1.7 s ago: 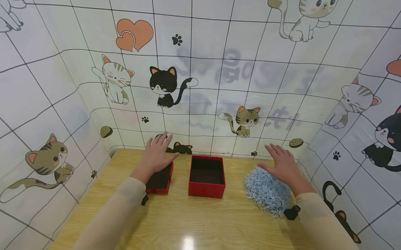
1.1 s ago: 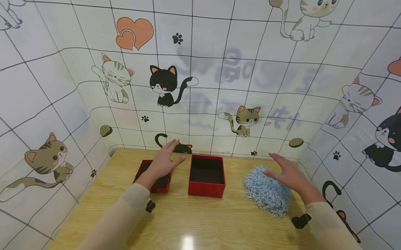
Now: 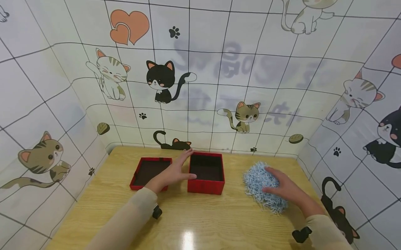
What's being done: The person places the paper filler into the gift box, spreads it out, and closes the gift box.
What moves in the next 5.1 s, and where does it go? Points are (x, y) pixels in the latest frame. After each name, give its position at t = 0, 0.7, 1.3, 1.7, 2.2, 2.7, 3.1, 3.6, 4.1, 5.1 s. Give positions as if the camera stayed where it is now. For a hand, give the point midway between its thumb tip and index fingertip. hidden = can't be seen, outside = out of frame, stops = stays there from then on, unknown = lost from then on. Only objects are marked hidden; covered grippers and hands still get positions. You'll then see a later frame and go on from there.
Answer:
light blue shredded paper filler: (266, 187) (266, 187) (264, 187) (264, 187) (267, 183) (267, 175) (266, 170) (265, 163) (259, 157) (231, 150)
right hand: (266, 179) (264, 183) (267, 182) (270, 182) (276, 177) (278, 170) (277, 164) (276, 157) (269, 151) (242, 144)

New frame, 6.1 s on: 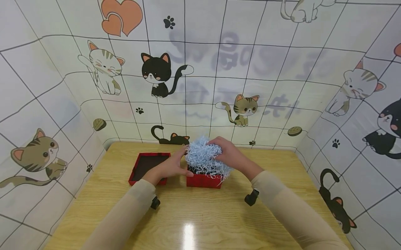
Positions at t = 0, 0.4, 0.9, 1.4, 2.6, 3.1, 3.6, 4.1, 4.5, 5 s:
right hand: (213, 152) (208, 158) (203, 162) (202, 162) (223, 159) (218, 161) (219, 160) (219, 158) (211, 154) (200, 158)

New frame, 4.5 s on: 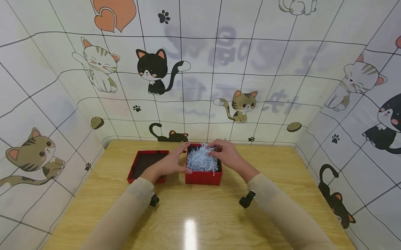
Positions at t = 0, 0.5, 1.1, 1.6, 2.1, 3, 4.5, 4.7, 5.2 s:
right hand: (209, 151) (198, 155) (198, 161) (200, 163) (203, 158) (199, 164) (201, 158) (199, 161) (199, 161)

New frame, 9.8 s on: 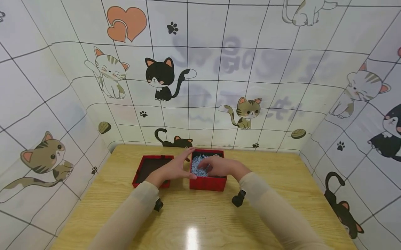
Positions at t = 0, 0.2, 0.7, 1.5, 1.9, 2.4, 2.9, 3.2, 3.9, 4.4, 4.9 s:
right hand: (205, 172) (205, 173) (206, 165) (199, 173) (208, 158) (203, 161) (203, 156) (200, 164) (197, 171) (211, 154) (206, 164)

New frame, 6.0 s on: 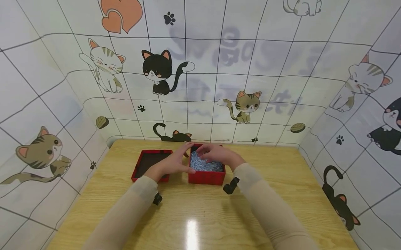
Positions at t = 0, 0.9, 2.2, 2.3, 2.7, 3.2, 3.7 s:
left hand: (197, 156) (197, 156) (198, 156) (198, 156) (198, 156) (198, 156) (187, 154)
right hand: (200, 155) (205, 155) (206, 164) (206, 163) (213, 158) (215, 156) (205, 161)

